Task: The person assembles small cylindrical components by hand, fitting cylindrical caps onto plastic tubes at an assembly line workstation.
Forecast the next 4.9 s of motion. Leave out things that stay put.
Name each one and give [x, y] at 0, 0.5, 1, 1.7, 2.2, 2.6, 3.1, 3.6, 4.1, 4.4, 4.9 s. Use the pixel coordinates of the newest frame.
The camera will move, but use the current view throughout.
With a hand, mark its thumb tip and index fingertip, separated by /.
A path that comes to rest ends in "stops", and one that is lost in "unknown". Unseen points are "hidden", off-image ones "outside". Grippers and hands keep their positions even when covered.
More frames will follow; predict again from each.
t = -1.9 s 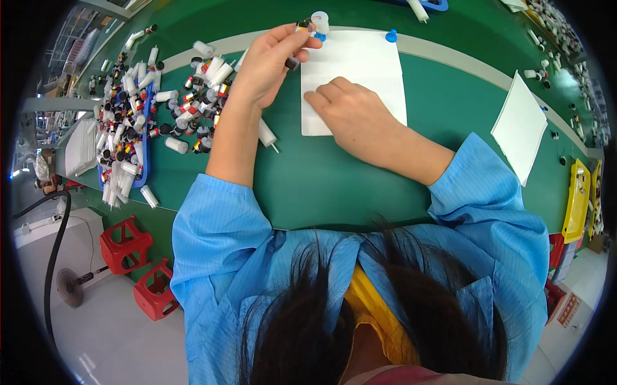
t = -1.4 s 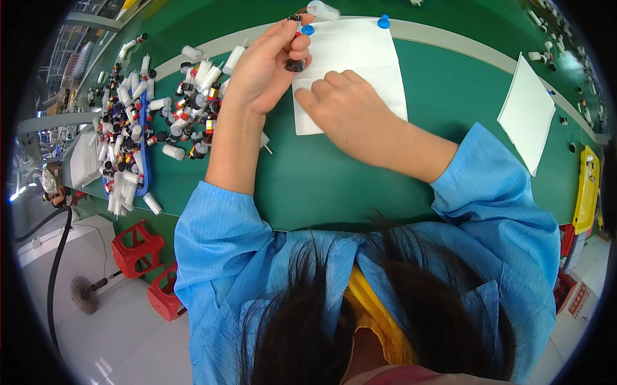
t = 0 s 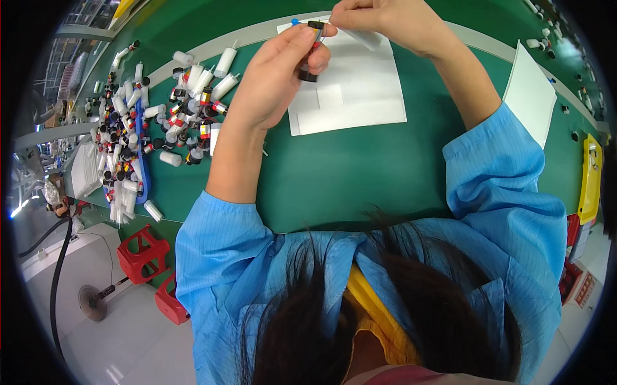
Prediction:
white tube with wired motor and black cap: [315, 30] [298, 20] [311, 27] hidden hidden hidden hidden hidden hidden hidden hidden
white tube with wired motor and black cap: [248, 137] [248, 137] [248, 137] [248, 137] [248, 137] [248, 137] [241, 113] [267, 116] [258, 123] [237, 69] [259, 75]
white tube with wired motor and black cap: [225, 62] [225, 62] [225, 62] [225, 62] [225, 62] [215, 65] [287, 40] [251, 37] stops
small white adhesive strip: [362, 38] [305, 22] [309, 24] hidden hidden hidden hidden hidden hidden hidden hidden
left hand: [312, 31]/[334, 35] [296, 29]/[314, 14] [293, 17]/[338, 12] [238, 42]/[239, 39] [212, 78]/[205, 80] [207, 75]/[202, 65] [256, 39]/[255, 25] [246, 41]/[245, 36] [252, 86]/[265, 76] [244, 71]/[239, 63] [273, 65]/[268, 58]
right hand: [333, 17]/outside [321, 17]/[315, 5] [322, 19]/[330, 4] unknown

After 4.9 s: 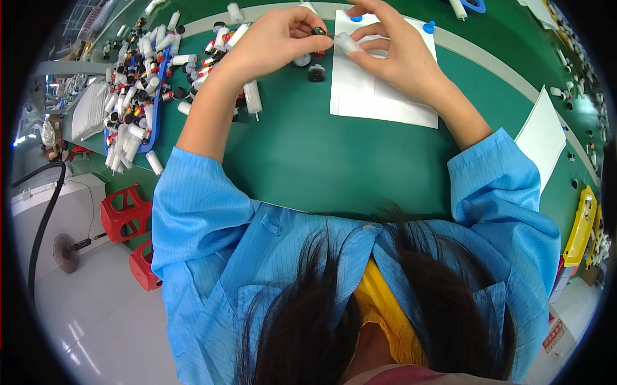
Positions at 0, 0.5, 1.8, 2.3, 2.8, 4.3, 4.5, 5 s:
white tube with wired motor and black cap: [326, 41] [371, 5] [381, 6] hidden hidden hidden hidden hidden
white tube with wired motor and black cap: [308, 9] [308, 9] [308, 9] [308, 9] [327, 15] outside outside [358, 7]
left hand: [327, 41]/[321, 34] [360, 12]/[373, 20] [366, 14]/[407, 50] [311, 19]/[321, 18] [336, 49]/[321, 42] [352, 16]/outside [354, 11]/[369, 1] outside/[378, 15]
right hand: [356, 50]/outside [416, 14]/outside [381, 13]/outside unknown

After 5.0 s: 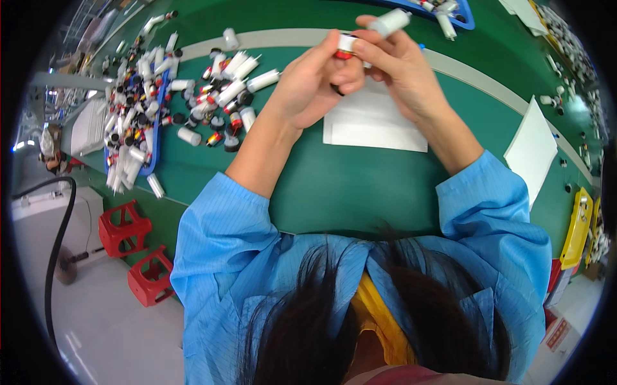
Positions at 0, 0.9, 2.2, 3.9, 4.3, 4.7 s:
white tube with wired motor and black cap: hidden [211, 40] [360, 42] hidden hidden hidden
left hand: [323, 29]/[366, 46] [205, 49]/[205, 40] [357, 39]/[368, 39] [277, 36]/[280, 31] [242, 88]/[247, 68] [224, 95]/[219, 82]
right hand: [357, 44]/[356, 27] [363, 56]/[354, 40] [436, 151]/[428, 134] [461, 0]/outside [447, 18]/[445, 7] [424, 88]/[418, 79]

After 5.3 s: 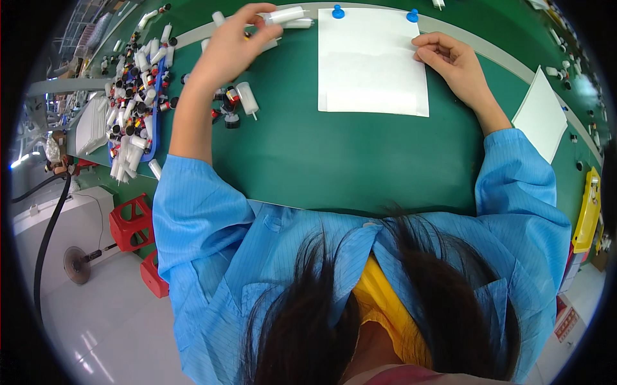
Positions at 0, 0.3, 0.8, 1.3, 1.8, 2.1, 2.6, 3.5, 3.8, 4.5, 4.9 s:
white tube with wired motor and black cap: [280, 17] [305, 23] stops
white tube with wired motor and black cap: [296, 24] [296, 24] [307, 35] [345, 40] [362, 16] [355, 15] [370, 16] outside hidden hidden hidden
white tube with wired motor and black cap: hidden hidden hidden hidden hidden [247, 40] [247, 40] [247, 40] [247, 40] [247, 40] [305, 28]
small white adhesive strip: hidden hidden hidden hidden [423, 11] [395, 12] [381, 17] hidden hidden hidden hidden
left hand: [267, 30]/[266, 11] [261, 56]/[254, 32] [287, 53]/[297, 38] [314, 41]/[314, 31] [360, 18]/[369, 20] [357, 10]/[375, 15] [371, 19]/[393, 10] outside/[364, 7] [310, 31]/[312, 29] [232, 38]/[224, 36] [283, 35]/[278, 23]
right hand: [421, 52]/[413, 46] [421, 54]/[415, 48] [420, 103]/[411, 87] [423, 114]/[413, 98] [430, 35]/[424, 8] [409, 19]/outside [395, 20]/[393, 1] outside unknown

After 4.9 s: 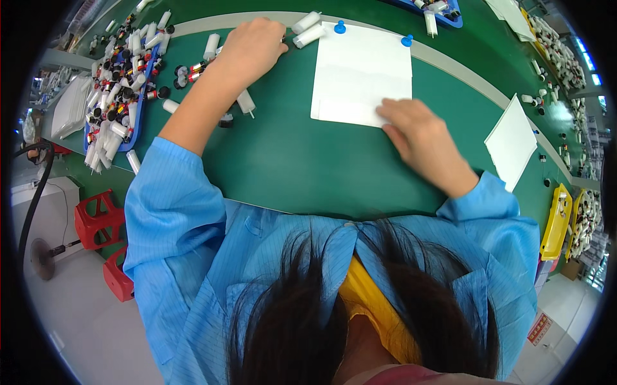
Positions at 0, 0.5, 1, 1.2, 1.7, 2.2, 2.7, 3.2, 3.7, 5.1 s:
white tube with wired motor and black cap: [305, 38] [328, 9] [346, 8] [345, 7] [362, 16] [370, 27] hidden hidden hidden hidden
white tube with wired motor and black cap: hidden hidden hidden hidden hidden hidden hidden hidden [225, 47] [360, 14]
small white adhesive strip: hidden hidden [405, 80] [386, 29] [363, 22] [372, 26] hidden hidden hidden hidden
left hand: [281, 42]/[278, 29] [327, 13]/[337, 16] [343, 14]/[359, 12] [345, 17]/[361, 13] [359, 24]/[377, 15] [355, 17]/[396, 40] [235, 33]/[236, 29] [192, 63]/[194, 58] [212, 39]/[216, 33] [356, 26]/[374, 18]
right hand: [393, 123]/[385, 107] [394, 129]/[387, 111] [419, 96]/[414, 67] [408, 33]/[393, 3] [379, 21]/[376, 10] [380, 28]/[378, 9] unknown

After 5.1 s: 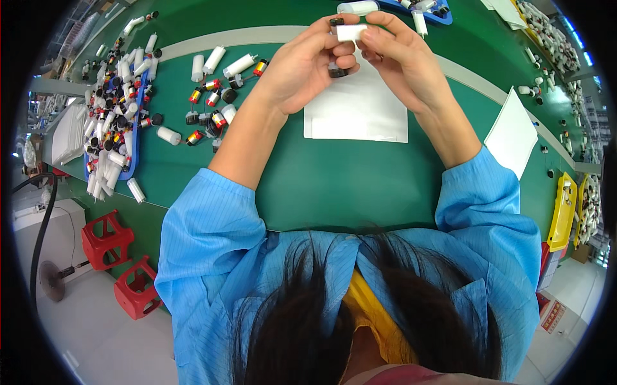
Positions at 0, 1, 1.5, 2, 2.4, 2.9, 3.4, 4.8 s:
white tube with wired motor and black cap: [342, 23] outside hidden hidden hidden hidden hidden hidden
white tube with wired motor and black cap: hidden hidden [216, 59] [218, 60] [203, 65] [206, 84] [193, 69] [287, 35]
left hand: [339, 36]/[358, 25] [271, 33]/[269, 27] [191, 88]/[189, 85] [196, 81]/[199, 72] [190, 78]/[198, 68] [207, 95]/[198, 92] [181, 79]/[195, 73] [283, 38]/[282, 34]
right hand: [369, 38]/[363, 24] outside [365, 55]/[360, 40] [368, 68]/[363, 58] [368, 68]/[363, 58] [366, 59]/[362, 52] [330, 0]/outside [370, 135]/[357, 118]

